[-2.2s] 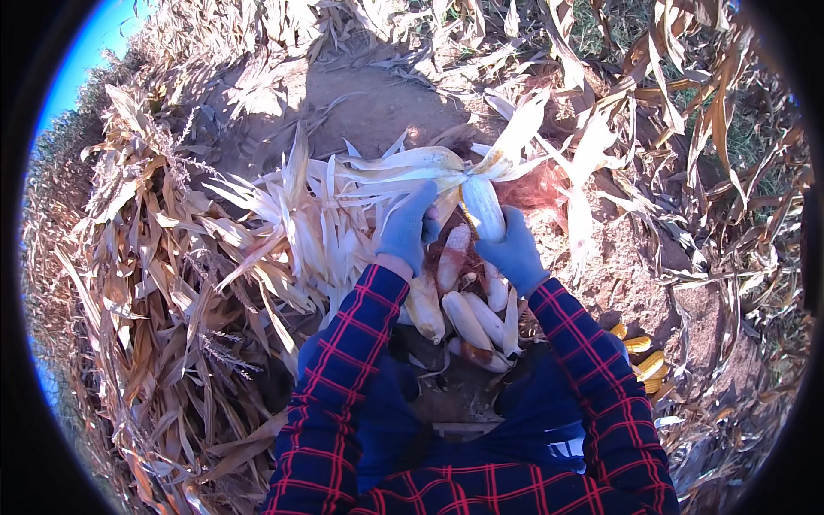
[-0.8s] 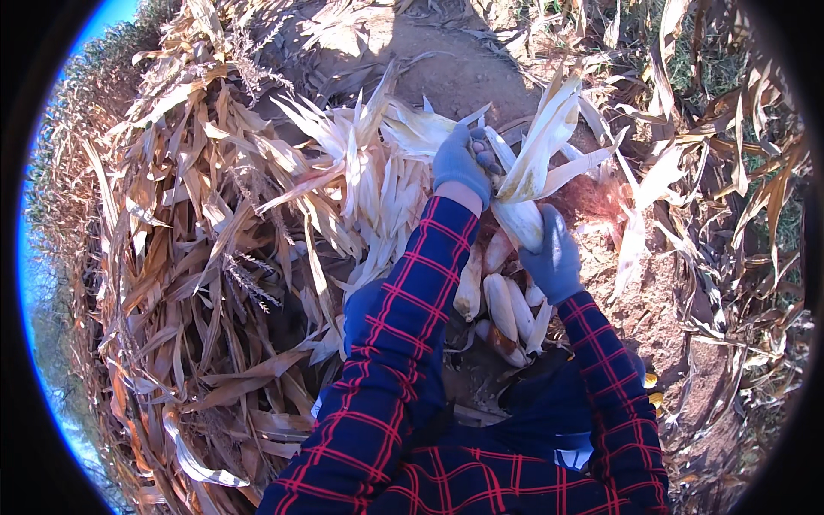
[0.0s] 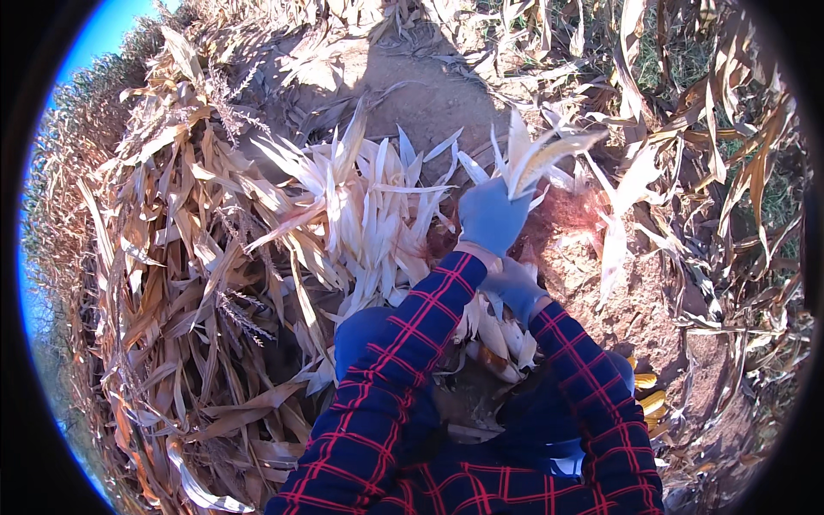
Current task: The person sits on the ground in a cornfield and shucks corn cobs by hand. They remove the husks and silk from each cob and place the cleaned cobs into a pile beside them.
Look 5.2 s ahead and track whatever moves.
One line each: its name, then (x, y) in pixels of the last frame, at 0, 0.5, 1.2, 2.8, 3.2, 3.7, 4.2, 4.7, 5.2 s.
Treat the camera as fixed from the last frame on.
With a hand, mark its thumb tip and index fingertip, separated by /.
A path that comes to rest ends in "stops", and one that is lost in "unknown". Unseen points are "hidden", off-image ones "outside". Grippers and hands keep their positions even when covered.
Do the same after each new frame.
corn cob with loosened husk: (498, 246) (508, 242) (506, 245) (478, 243) (491, 239) (505, 234) (490, 244) (481, 229) (503, 244)
left hand: (530, 186)/(511, 187) (456, 169)/(443, 166) (463, 196)/(460, 180) (419, 146)/(425, 163) (512, 170)/(505, 182) (473, 192)/(468, 196) (503, 201)/(503, 181) (494, 203)/(481, 170) (513, 220)/(510, 183)
right hand: (475, 275)/(478, 266) (526, 233)/(507, 246) (519, 251)/(506, 250) (459, 272)/(471, 249) (482, 259)/(481, 258) (525, 225)/(497, 241) (509, 239)/(509, 245) (543, 233)/(559, 216) (517, 234)/(510, 212)

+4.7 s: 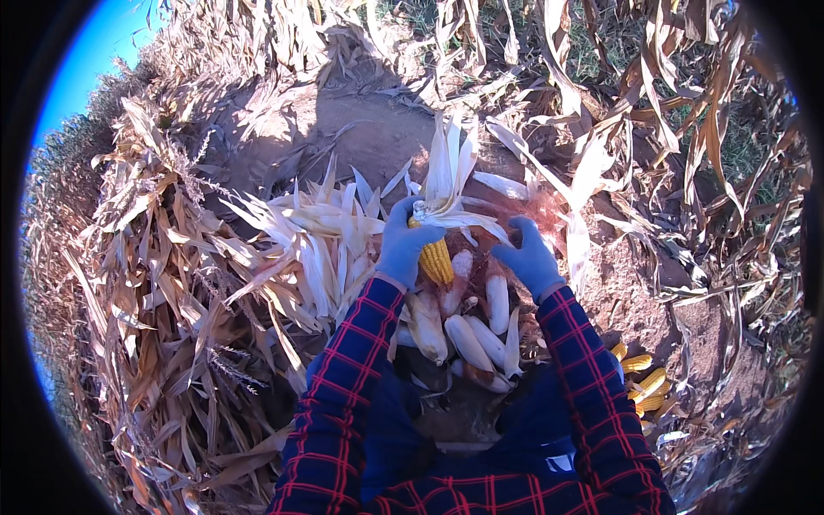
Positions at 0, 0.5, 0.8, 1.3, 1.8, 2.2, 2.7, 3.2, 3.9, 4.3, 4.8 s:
corn cob with loosened husk: (433, 255) (455, 265) (468, 284) (464, 289) (466, 284) (463, 288) (455, 284) (449, 297) (478, 274) (475, 276) (470, 276)
left hand: (439, 228)/(425, 199) (459, 241)/(453, 206) (468, 233)/(469, 216) (451, 220)/(457, 221) (439, 214)/(441, 210) (447, 224)/(443, 216) (395, 201)/(407, 197) (384, 193)/(404, 199) (319, 217)/(283, 213) (325, 217)/(303, 222) (324, 208)/(319, 214)
right hand: (494, 247)/(510, 227) (465, 254)/(457, 233) (461, 254)/(454, 245) (445, 284)/(442, 258) (453, 291)/(456, 266) (475, 289)/(477, 285) (464, 289)/(463, 244) (433, 307)/(431, 286) (463, 278)/(474, 258) (464, 283)/(474, 259) (458, 285)/(469, 258)

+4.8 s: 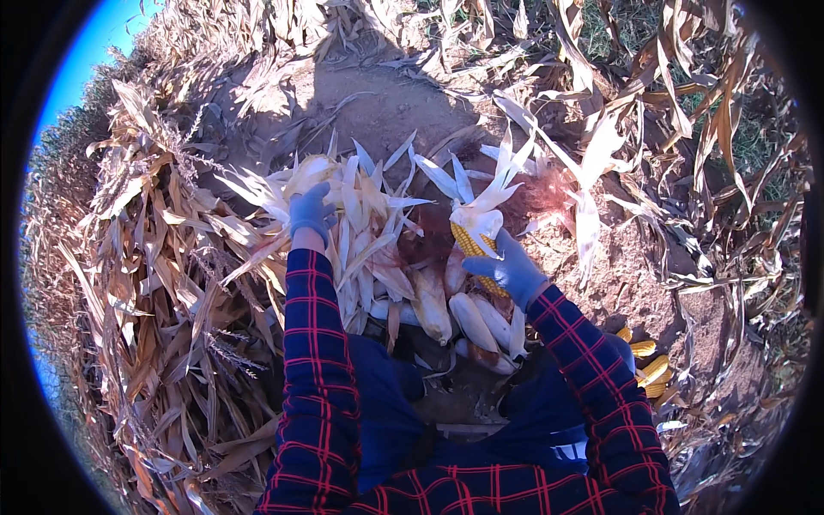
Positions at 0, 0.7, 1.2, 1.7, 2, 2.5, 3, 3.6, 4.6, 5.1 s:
corn cob with loosened husk: (478, 254) (477, 261) (466, 252) (462, 258) (454, 257) (452, 244) (475, 254) (574, 259) hidden hidden
heap of pale corn husks: (332, 221) (332, 221) (332, 221) (332, 221) (332, 221) (332, 221) (332, 221) (332, 221) (332, 221) (331, 204)
left hand: (324, 181)/(320, 188) (464, 233)/(460, 209) (445, 203)/(444, 201) (417, 162)/(427, 191) (397, 156)/(411, 188) (359, 158)/(376, 173) (445, 250)/(436, 274) (291, 217)/(274, 224) (414, 280)/(414, 267) (342, 224)/(322, 214)
right hand: (465, 263)/(477, 234) (464, 280)/(465, 233) (466, 284)/(473, 246) (459, 291)/(456, 256) (444, 289)/(444, 258) (452, 273)/(458, 249) (498, 253)/(490, 236) (581, 286)/(591, 260) (488, 328)/(476, 306) (505, 319)/(496, 295)

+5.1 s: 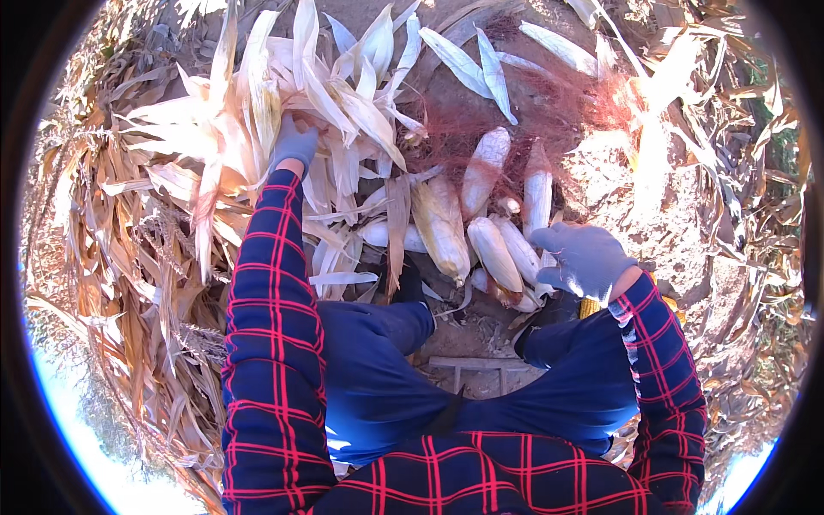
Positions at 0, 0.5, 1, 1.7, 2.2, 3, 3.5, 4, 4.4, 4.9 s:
slender corn cob with white husk: (391, 236) (391, 236) (391, 236) (396, 199) (532, 202) (558, 237) (549, 225) (545, 216) (536, 172) (594, 200)
heap of pale corn husks: (290, 116) (291, 128) (301, 131) stops
left hand: (317, 127)/(291, 117) (380, 181)/(378, 183) (394, 201)/(386, 187) (407, 194)/(393, 189) (505, 182)/(507, 173) (504, 148)/(511, 166) (496, 138)/(505, 141) (495, 132)/(497, 140) (484, 147)/(477, 139) (463, 133)/(471, 130)
right hand: (545, 277)/(536, 241) (543, 276)/(534, 242) (550, 283)/(541, 248) (531, 272)/(524, 234) (489, 233)/(502, 173) (532, 265)/(544, 192) (527, 252)/(549, 187) (525, 248)/(548, 185) (524, 215)/(546, 161) (622, 135)/(610, 133)

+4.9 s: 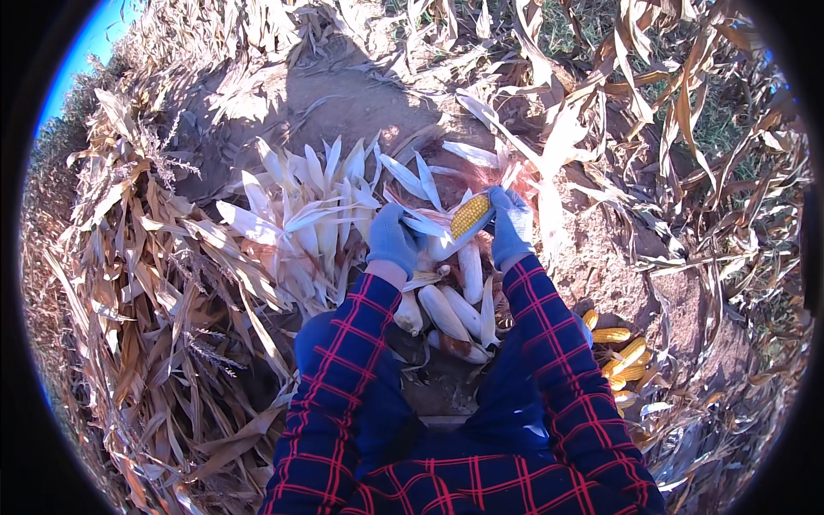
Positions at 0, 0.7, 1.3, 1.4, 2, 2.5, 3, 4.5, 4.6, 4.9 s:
slender corn cob with white husk: (465, 221) (480, 207) (459, 217) (460, 217) (446, 237) (442, 235) (458, 230) (427, 255) (427, 256) (419, 257)
left hand: (398, 209)/(402, 206) (433, 209)/(440, 214) (458, 217)/(451, 210) (459, 216)/(451, 208) (452, 232)/(448, 220) (441, 241)/(438, 228) (442, 218)/(440, 220) (386, 178)/(402, 179) (386, 177)/(402, 179) (369, 173)/(382, 183)
right hand: (493, 190)/(487, 193) (511, 182)/(508, 185) (489, 191)/(478, 189) (493, 192)/(483, 190) (483, 197)/(474, 199) (550, 174)/(544, 170) (451, 211)/(447, 212) (421, 281)/(425, 236) (422, 284)/(425, 239) (413, 281)/(419, 240)

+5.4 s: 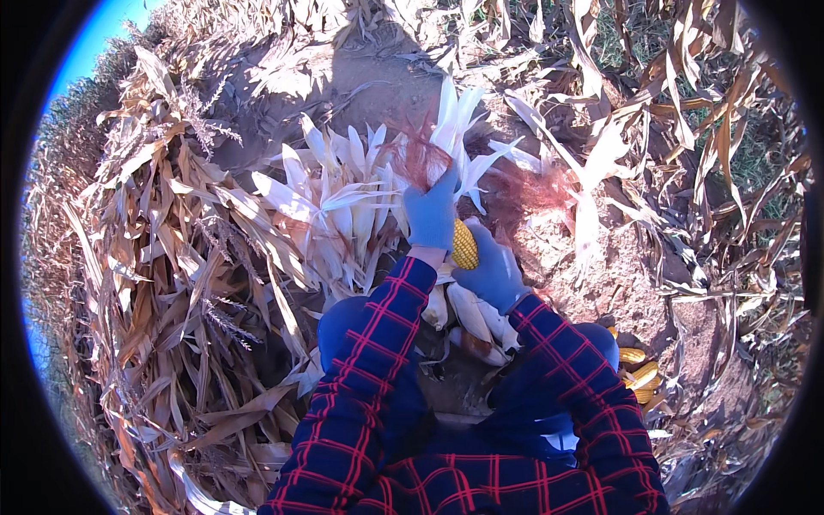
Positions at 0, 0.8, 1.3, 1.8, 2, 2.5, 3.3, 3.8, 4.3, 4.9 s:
slender corn cob with white husk: (465, 250) (655, 347) hidden hidden hidden hidden hidden hidden hidden hidden
large corn cob with cream husk: (434, 305) (434, 305) (434, 305) (432, 296) (441, 279) (524, 226) (549, 205) (546, 202) (530, 206) (529, 234)
left hand: (451, 167)/(452, 175) (317, 181)/(285, 180) (419, 239)/(399, 257) (441, 303)/(414, 302) (435, 275)/(433, 281) (477, 244)/(487, 235) (466, 212)/(467, 207) (486, 239)/(471, 199) (485, 268)/(468, 251) (503, 297)/(487, 252)
right hand: (456, 269)/(463, 232) (645, 358)/(664, 345) (539, 258)/(543, 236) (534, 256)/(540, 240) (532, 260)/(535, 243) (506, 241)/(497, 234) (526, 193)/(512, 195) (515, 194)/(510, 196) (518, 191)/(517, 190) (550, 185)/(554, 182)

